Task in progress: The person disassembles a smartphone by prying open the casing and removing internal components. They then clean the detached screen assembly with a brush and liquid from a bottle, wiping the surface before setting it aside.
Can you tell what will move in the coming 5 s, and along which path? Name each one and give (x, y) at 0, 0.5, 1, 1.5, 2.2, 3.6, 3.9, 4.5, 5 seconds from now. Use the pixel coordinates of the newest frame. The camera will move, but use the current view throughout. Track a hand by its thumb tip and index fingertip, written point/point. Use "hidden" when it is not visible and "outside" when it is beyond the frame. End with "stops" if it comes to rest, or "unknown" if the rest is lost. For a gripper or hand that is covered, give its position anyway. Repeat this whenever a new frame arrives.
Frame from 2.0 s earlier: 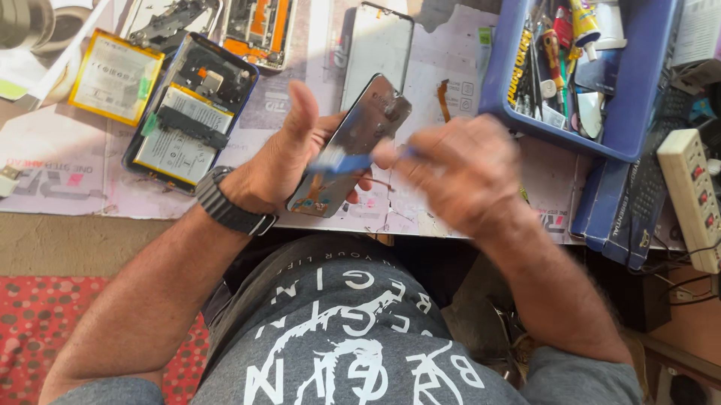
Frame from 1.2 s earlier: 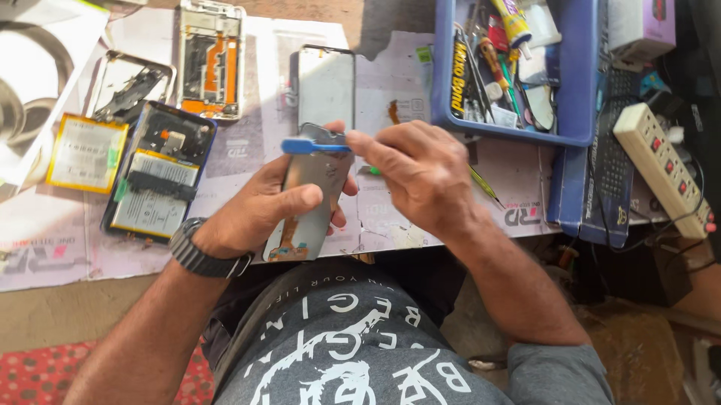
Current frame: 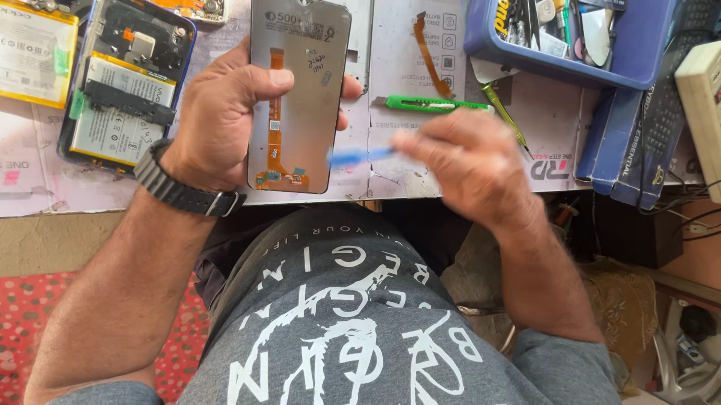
phone screen assembly with orange flex cable: (297, 96) (308, 100) (313, 115) (318, 116) (324, 114) (318, 129) (318, 136) (274, 68) (277, 54)
blue toothbrush: (400, 149) (417, 110) (460, 76) (471, 61) (419, 48) (430, 37) (415, 45) (422, 172) (404, 151)
left hand: (281, 72)/(326, 36) (292, 82)/(335, 69) (302, 93)/(346, 77) (311, 102)/(356, 82) (317, 102)/(359, 81) (314, 113)/(350, 92) (315, 115)/(350, 95) (230, 6)/(307, 22) (187, 2)/(297, 1)
right hand: (416, 146)/(394, 137) (426, 116)/(408, 104) (451, 76)/(434, 58) (466, 79)/(458, 53) (431, 64)/(423, 29) (430, 72)/(428, 22) (425, 71)/(416, 26) (421, 175)/(419, 154) (405, 156)/(399, 135)

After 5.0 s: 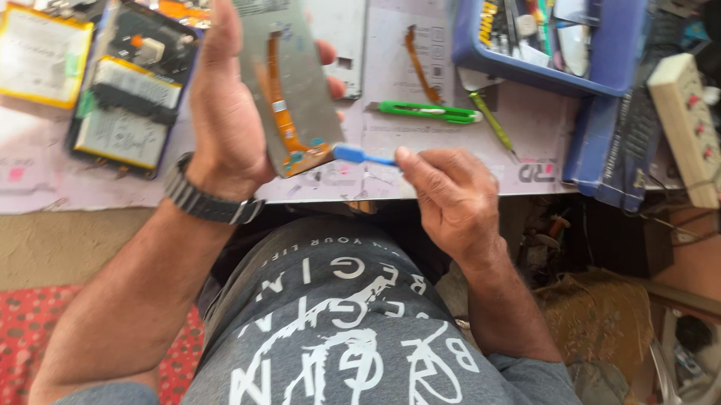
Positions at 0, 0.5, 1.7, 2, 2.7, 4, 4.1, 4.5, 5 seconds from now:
phone screen assembly with orange flex cable: (287, 77) (289, 71) (334, 99) (345, 101) (335, 93) (339, 110) stops
blue toothbrush: (403, 164) (481, 152) stops
left hand: (213, 32)/(303, 29) (219, 13)/(315, 23) (278, 96)/(361, 108) (291, 107)/(354, 147) (320, 147)/(364, 105) (332, 192)/(377, 119) (332, 191)/(380, 117) (330, 181)/(374, 123) (328, 183)/(380, 113)
right hand: (403, 169)/(398, 149) (478, 160)/(483, 144) (367, 151)/(395, 92) (336, 152)/(344, 127) (345, 232)/(353, 215) (360, 216)/(383, 189) (355, 218)/(369, 180) (351, 205)/(354, 182) (357, 210)/(358, 191)

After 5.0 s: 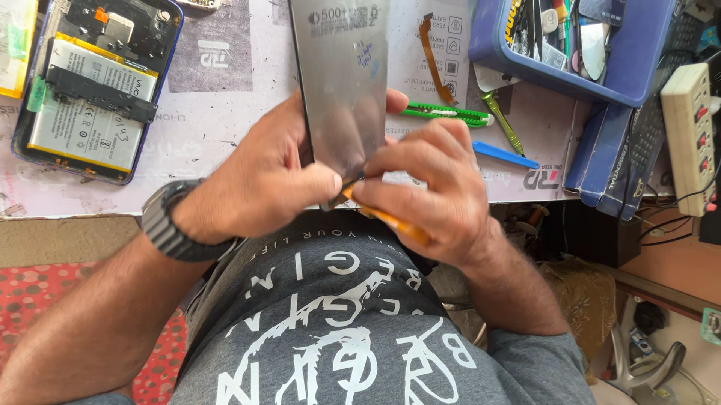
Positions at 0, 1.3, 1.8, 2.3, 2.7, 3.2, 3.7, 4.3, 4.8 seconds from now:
phone screen assembly with orange flex cable: (341, 96) (379, 140) (369, 123) (351, 105) (351, 97) (260, 38) (324, 73) (347, 72) (362, 73)
blue toothbrush: (483, 150) (483, 150) (483, 150) (483, 150) (483, 150) (483, 150) (472, 159) (423, 164) (415, 153)
left hand: (326, 178)/(388, 102) (347, 218)/(413, 148) (333, 220)/(412, 147) (367, 194)/(399, 124) (357, 168)/(392, 124) (273, 158)/(308, 91) (317, 174)/(355, 111) (321, 184)/(376, 115) (330, 182)/(386, 119)
right hand: (356, 209)/(359, 189) (370, 223)/(383, 224) (373, 227)/(384, 226) (372, 207)/(386, 196) (373, 189)/(388, 185) (391, 182)/(399, 178) (471, 166)/(482, 152) (420, 169)/(418, 149) (433, 156)/(425, 137)

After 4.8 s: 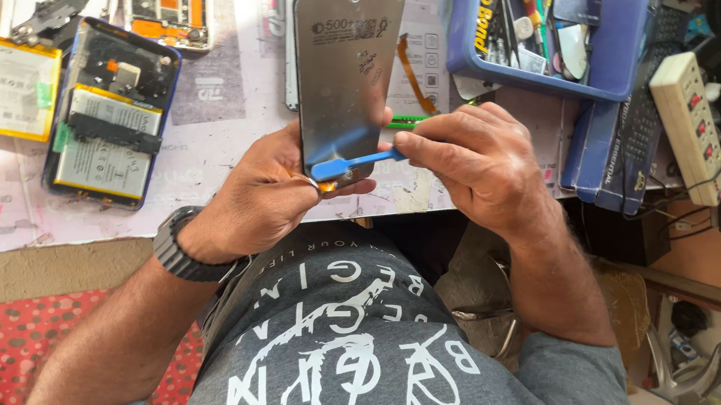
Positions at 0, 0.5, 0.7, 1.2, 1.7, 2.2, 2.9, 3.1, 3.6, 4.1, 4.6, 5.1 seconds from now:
phone screen assembly with orange flex cable: (341, 84) (337, 83) (337, 80) (318, 82) (309, 84) (313, 85) (303, 85) (285, 61) (226, 88) (286, 121) (301, 113) (327, 41)
blue toothbrush: (397, 153) (438, 145) (417, 150) (466, 162) (472, 146) (485, 147) (485, 147) (466, 145) (393, 133) (385, 55) (391, 188) (399, 130)
left hand: (321, 187)/(368, 124) (307, 195)/(365, 112) (308, 193)/(367, 109) (302, 178)/(356, 102) (307, 167)/(343, 100) (301, 135)/(351, 95) (300, 89)/(335, 58) (281, 61)/(311, 49) (211, 91)/(230, 75) (275, 127)/(259, 71) (282, 103)/(310, 69) (327, 19)/(373, 23)
right hand: (419, 156)/(406, 138) (437, 146)/(430, 128) (419, 157)/(417, 138) (467, 172)/(472, 157) (450, 165)/(458, 142) (367, 191)/(380, 157) (406, 166)/(412, 156) (458, 162)/(462, 138) (368, 143)/(378, 112) (385, 67)/(398, 41) (388, 201)/(376, 164) (405, 141)/(386, 111)

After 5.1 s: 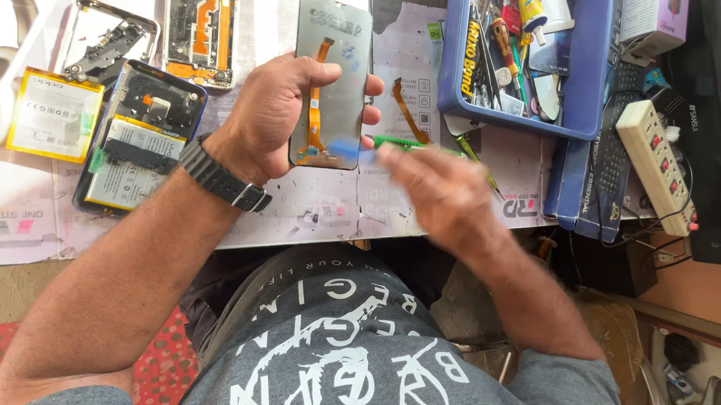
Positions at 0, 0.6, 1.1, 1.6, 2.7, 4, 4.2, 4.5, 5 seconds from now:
phone screen assembly with orange flex cable: (330, 84) (321, 78) (319, 82) (328, 81) (355, 119) (360, 126) (356, 124) (356, 128) (357, 120)
blue toothbrush: (392, 160) (376, 161) (365, 155) (372, 145) (423, 74) (452, 90) (432, 85) (444, 121) (437, 122)
left hand: (331, 67)/(369, 69) (319, 71)/(355, 60) (292, 18)/(349, 50) (258, 5)/(356, 46) (369, 127)/(397, 113) (353, 146)/(398, 121) (352, 143)/(394, 115) (349, 144)/(389, 121) (350, 141)/(391, 113)
right hand: (398, 168)/(381, 143) (383, 182)/(374, 148) (370, 177)/(355, 147) (370, 169)/(359, 138) (420, 104)/(414, 66) (433, 125)/(439, 85) (424, 121)/(428, 83) (437, 133)/(446, 95) (433, 136)/(438, 101)

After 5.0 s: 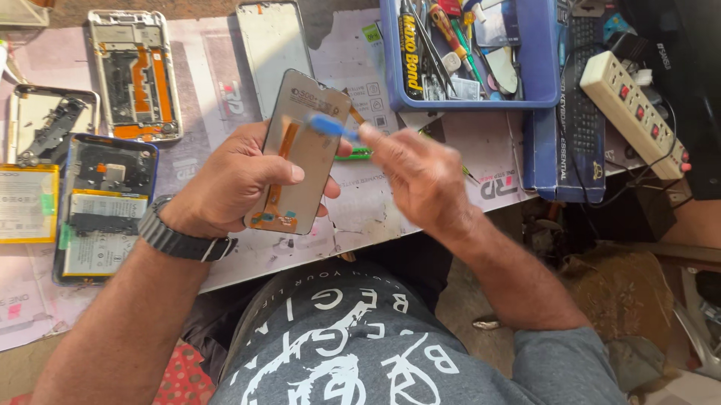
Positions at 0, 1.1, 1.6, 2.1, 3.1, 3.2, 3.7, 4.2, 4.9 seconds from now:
phone screen assembly with orange flex cable: (297, 152) (295, 158) (304, 166) (303, 168) (316, 173) (307, 170) (291, 152) (283, 140) (278, 136)
blue toothbrush: (367, 141) (357, 146) (372, 121) (355, 129) (355, 158) (374, 108) (365, 118) (305, 197) (317, 177)
left hand: (293, 174)/(331, 136) (288, 181)/(321, 108) (295, 190)/(330, 124) (301, 191)/(334, 124) (307, 191)/(337, 127) (302, 192)/(335, 126) (210, 102)/(333, 125) (168, 91)/(322, 118) (168, 93)/(320, 113)
right hand: (377, 150)/(368, 118) (368, 150)/(355, 123) (374, 140)/(364, 110) (368, 146)/(350, 119) (389, 141)/(352, 123) (387, 137)/(357, 115) (380, 128)/(361, 110) (322, 182)/(296, 173) (345, 174)/(302, 159)

